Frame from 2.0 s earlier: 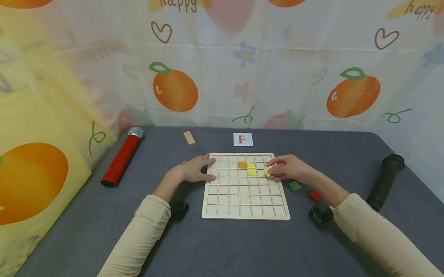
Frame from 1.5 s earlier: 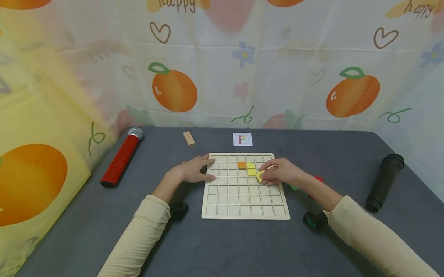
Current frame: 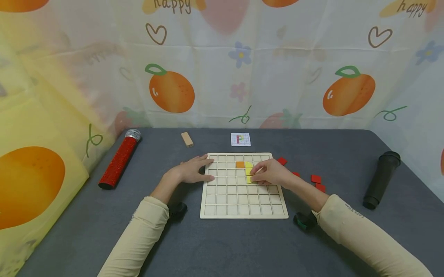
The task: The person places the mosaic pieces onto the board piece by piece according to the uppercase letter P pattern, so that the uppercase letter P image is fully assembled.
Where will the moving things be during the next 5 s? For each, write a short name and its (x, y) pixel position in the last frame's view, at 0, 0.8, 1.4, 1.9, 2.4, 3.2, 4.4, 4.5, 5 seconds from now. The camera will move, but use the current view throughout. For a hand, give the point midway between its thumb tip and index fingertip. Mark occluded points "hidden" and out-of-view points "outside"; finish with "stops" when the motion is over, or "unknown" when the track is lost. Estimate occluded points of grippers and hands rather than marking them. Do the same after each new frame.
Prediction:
green square tile: (292, 185) (292, 185) (292, 185) (292, 185) (292, 185) (294, 183) (266, 178) (264, 178) (256, 177)
right hand: (247, 177) (261, 164) (270, 163) (276, 173) (283, 182) (286, 183) (261, 175) (259, 175) (251, 175)

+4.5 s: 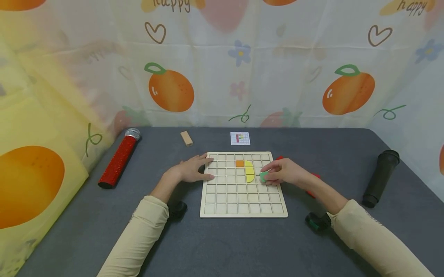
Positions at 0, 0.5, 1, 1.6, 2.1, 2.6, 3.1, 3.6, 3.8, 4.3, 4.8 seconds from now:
green square tile: (264, 177) (255, 176) (248, 177) (242, 177) stops
right hand: (259, 174) (251, 174) (244, 174) (238, 175) (237, 174) (241, 169) (257, 152) (275, 142) (278, 143) (274, 154) (274, 154)

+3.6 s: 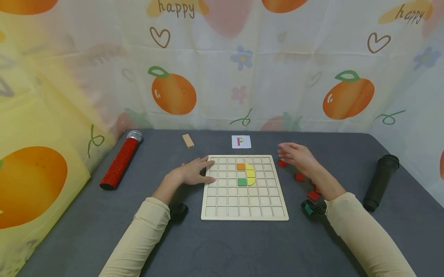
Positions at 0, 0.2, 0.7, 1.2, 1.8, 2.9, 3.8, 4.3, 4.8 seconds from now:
red square tile: (282, 164) (282, 164) (282, 163) (283, 163) (282, 159) (247, 159) (234, 165) stops
right hand: (276, 145) (279, 146) (275, 157) (275, 157) (276, 158) (241, 160) (229, 164) stops

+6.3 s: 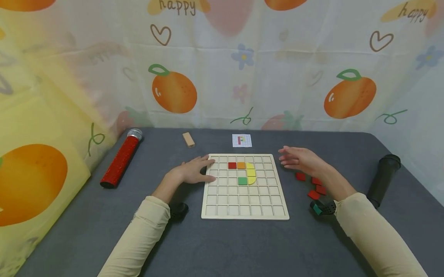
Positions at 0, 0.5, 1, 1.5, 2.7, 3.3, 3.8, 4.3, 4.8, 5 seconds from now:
red square tile: (300, 176) (300, 176) (300, 176) (301, 176) (294, 166) (280, 164) (269, 165) (261, 166) (253, 166) (250, 166)
right hand: (276, 150) (285, 158) (290, 170) (292, 173) (287, 162) (277, 160) (266, 162) (258, 162) (249, 163) (246, 163)

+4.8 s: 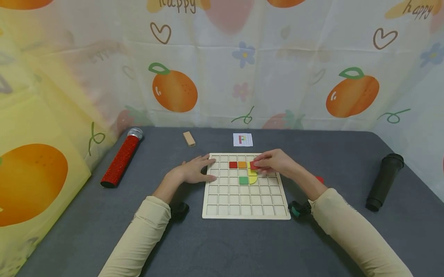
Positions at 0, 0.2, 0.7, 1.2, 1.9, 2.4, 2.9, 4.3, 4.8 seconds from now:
red square tile: (254, 165) (251, 166) (244, 167) (238, 170) (236, 171) stops
right hand: (250, 162) (247, 163) (241, 165) (234, 167) (231, 168) (229, 169) (229, 168) (271, 147) (294, 151)

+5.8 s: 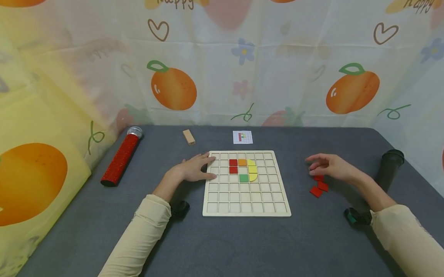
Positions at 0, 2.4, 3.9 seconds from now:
red square tile: (318, 178) (316, 166) (271, 172)
right hand: (304, 167) (308, 164) (266, 169)

